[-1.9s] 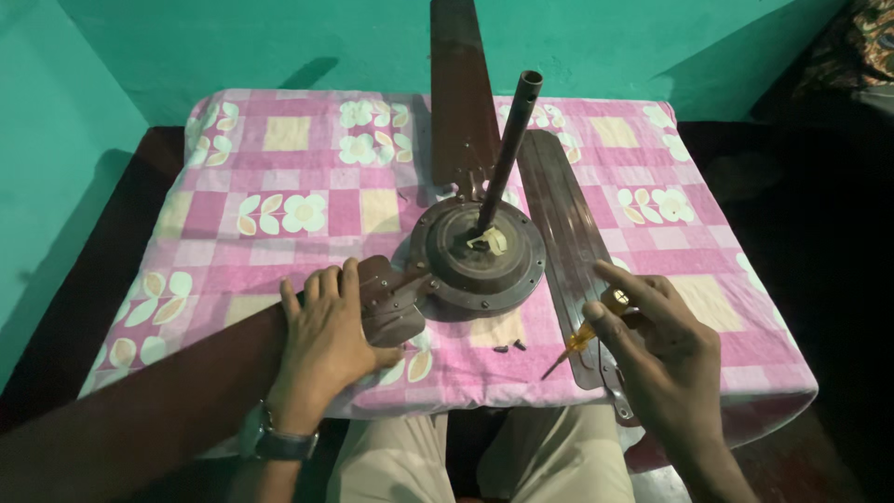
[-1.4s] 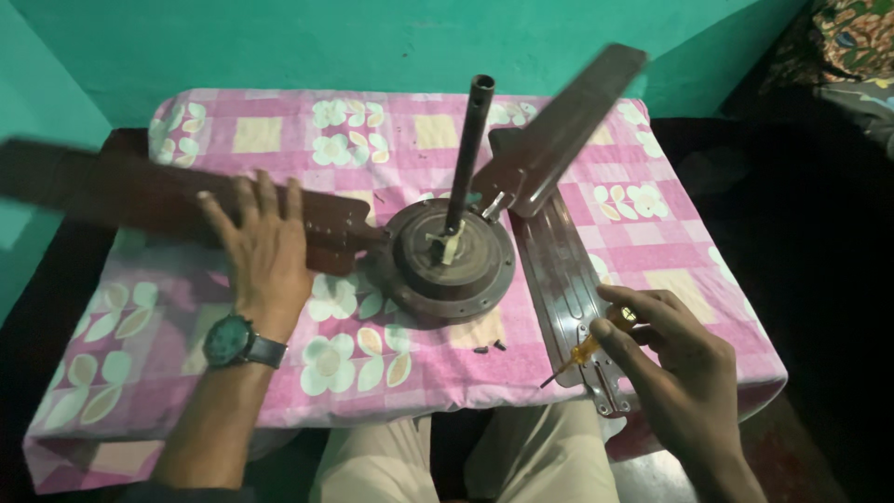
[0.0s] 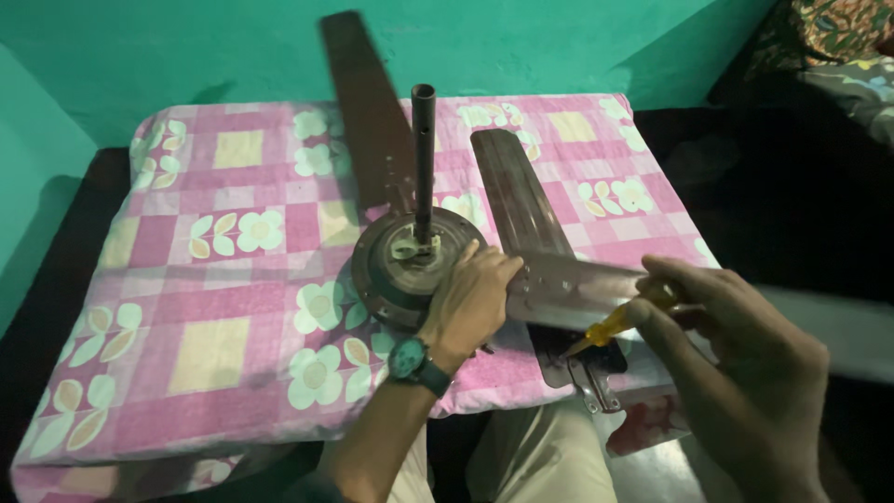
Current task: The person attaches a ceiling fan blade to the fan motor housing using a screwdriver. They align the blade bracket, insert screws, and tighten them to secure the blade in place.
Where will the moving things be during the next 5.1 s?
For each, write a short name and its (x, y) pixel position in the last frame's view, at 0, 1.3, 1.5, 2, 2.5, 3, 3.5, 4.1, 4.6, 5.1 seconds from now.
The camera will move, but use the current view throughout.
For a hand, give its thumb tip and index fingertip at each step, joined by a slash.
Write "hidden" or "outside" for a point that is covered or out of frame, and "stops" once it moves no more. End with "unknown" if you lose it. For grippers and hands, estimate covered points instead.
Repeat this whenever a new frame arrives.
yellow-handled screwdriver: (608, 327) (498, 251) (494, 249) (491, 246) (489, 248) (485, 248) (484, 245) (491, 246) (480, 248) (475, 249)
left hand: (498, 285)/(518, 261) (472, 296)/(475, 287) (470, 295)/(473, 287) (468, 298)/(471, 280) (467, 296)/(470, 280) (404, 284)/(386, 255) (431, 302)/(367, 244) stops
right hand: (638, 313)/(647, 265) (512, 230)/(514, 192) (503, 230)/(505, 193) (500, 224)/(504, 186) (497, 229)/(495, 192) (484, 234)/(480, 202) (476, 234)/(483, 184) (482, 237)/(498, 187) (478, 242)/(471, 199) (464, 230)/(454, 194)

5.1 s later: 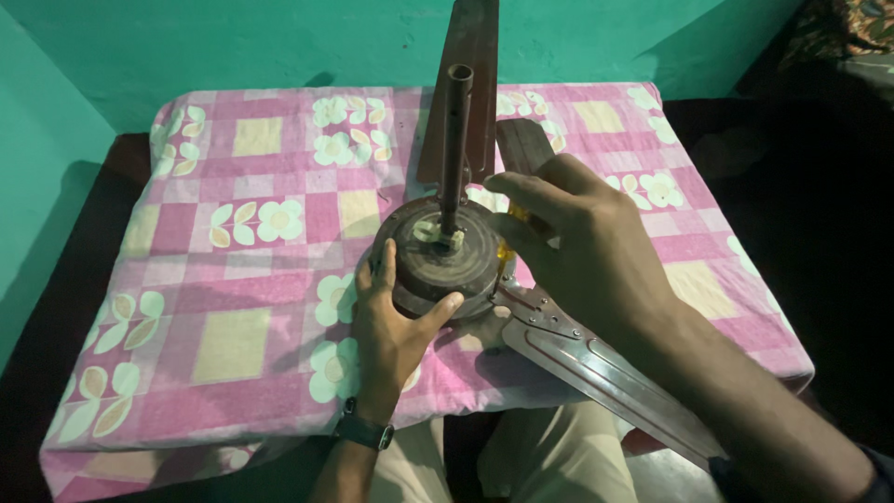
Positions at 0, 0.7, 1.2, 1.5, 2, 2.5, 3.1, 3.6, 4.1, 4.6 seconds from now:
right hand: (497, 224)/(487, 186) (517, 214)/(508, 178) (520, 216)/(543, 193) (528, 207)/(538, 187) (525, 206)/(534, 188) (518, 207)/(533, 187) (521, 205)/(538, 184) (536, 203)/(537, 171) (529, 200)/(541, 187) (523, 203)/(544, 187)

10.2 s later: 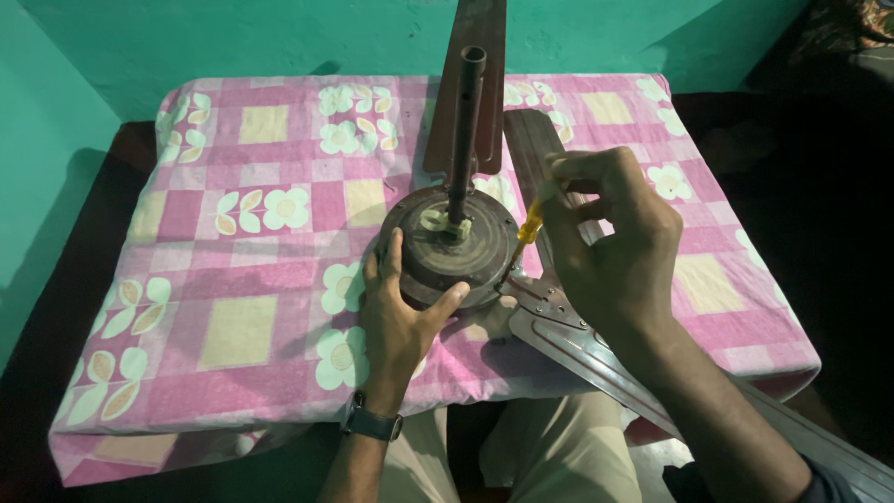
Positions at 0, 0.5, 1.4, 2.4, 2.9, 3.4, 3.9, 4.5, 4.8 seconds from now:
right hand: (545, 187)/(563, 172) (544, 184)/(558, 175) (548, 188)/(558, 164) (546, 192)/(560, 171) (555, 194)/(559, 165) (540, 191)/(550, 169) (550, 200)/(561, 176) (551, 196)/(562, 174) (539, 204)/(555, 181)

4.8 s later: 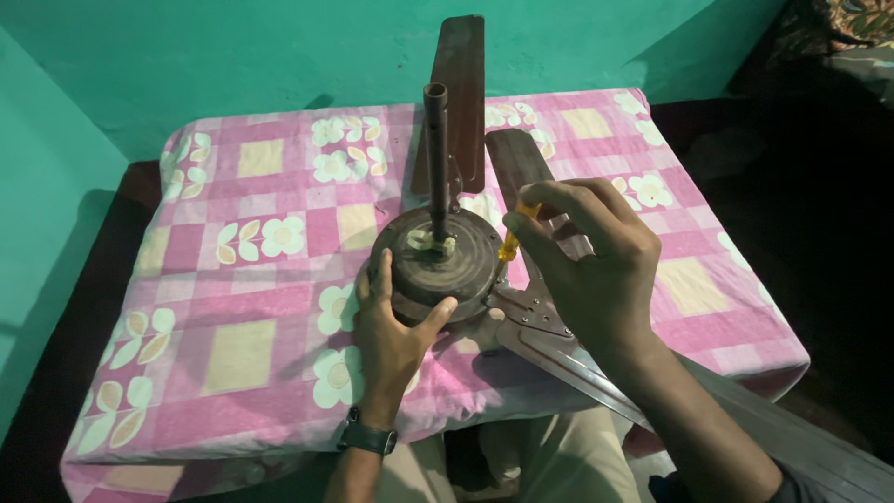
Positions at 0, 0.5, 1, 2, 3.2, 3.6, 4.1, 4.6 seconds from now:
left hand: (451, 305)/(383, 249) (454, 304)/(386, 248) (453, 304)/(385, 248) (453, 304)/(385, 248) (494, 300)/(490, 283) stops
right hand: (514, 218)/(527, 196) (536, 216)/(538, 193) (530, 211)/(539, 187) (521, 207)/(531, 191) (533, 214)/(537, 187) (512, 209)/(527, 193) (520, 203)/(520, 184) (530, 206)/(523, 174)

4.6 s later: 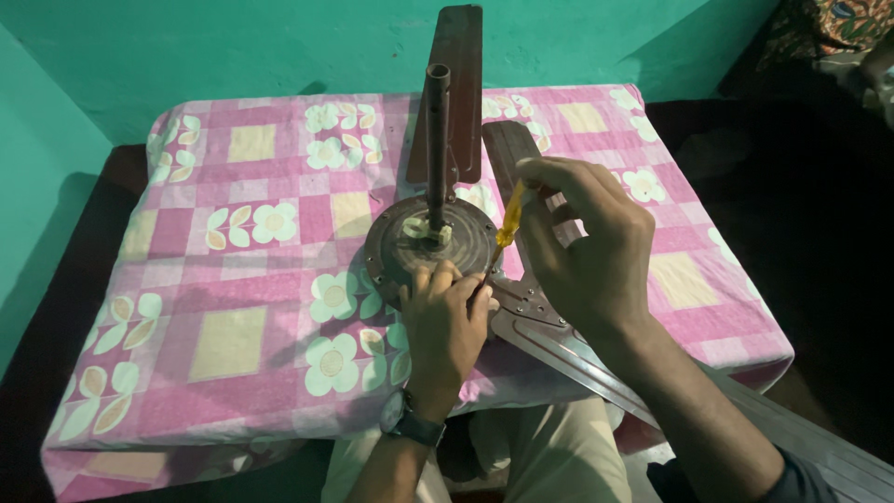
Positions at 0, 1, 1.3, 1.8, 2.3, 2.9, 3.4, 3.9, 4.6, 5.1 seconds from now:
right hand: (529, 198)/(523, 165) (500, 195)/(513, 168) (524, 192)/(516, 170) (510, 192)/(513, 169) (519, 193)/(513, 164) (520, 191)/(514, 161) (515, 193)/(513, 160) (499, 201)/(516, 170) (517, 199)/(511, 163) (512, 197)/(515, 150)

